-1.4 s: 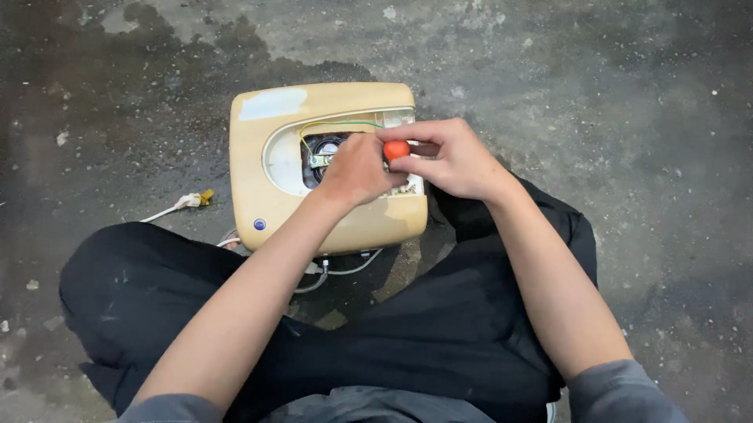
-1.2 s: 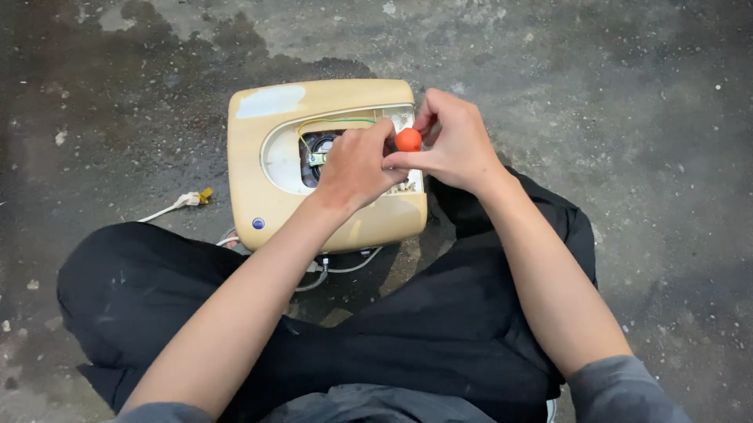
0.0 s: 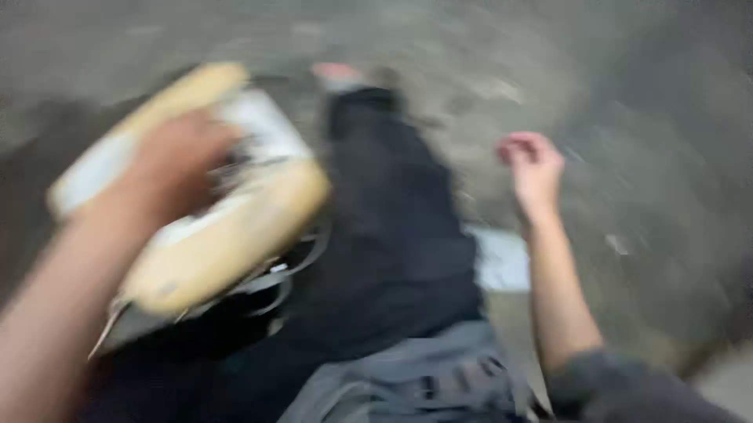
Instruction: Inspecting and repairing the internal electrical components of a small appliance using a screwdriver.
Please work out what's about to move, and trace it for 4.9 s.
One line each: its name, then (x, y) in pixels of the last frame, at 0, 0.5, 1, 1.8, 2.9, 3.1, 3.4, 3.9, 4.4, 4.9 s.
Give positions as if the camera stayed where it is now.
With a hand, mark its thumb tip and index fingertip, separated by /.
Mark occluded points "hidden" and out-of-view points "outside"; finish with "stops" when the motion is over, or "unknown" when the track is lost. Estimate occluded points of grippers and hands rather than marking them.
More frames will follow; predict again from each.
screwdriver with blue and orange handle: hidden hidden hidden (187, 273) (185, 279) (185, 271) (220, 216) (249, 186) hidden hidden
right hand: (512, 155)/(509, 150) (500, 283)/(499, 280) (513, 246)/(516, 244) (265, 131)/(242, 122) (283, 165)/(284, 163) (281, 168)/(282, 163) (285, 166)/(283, 159) (288, 169)/(285, 164) (286, 166)/(284, 165) (289, 160)/(284, 150)

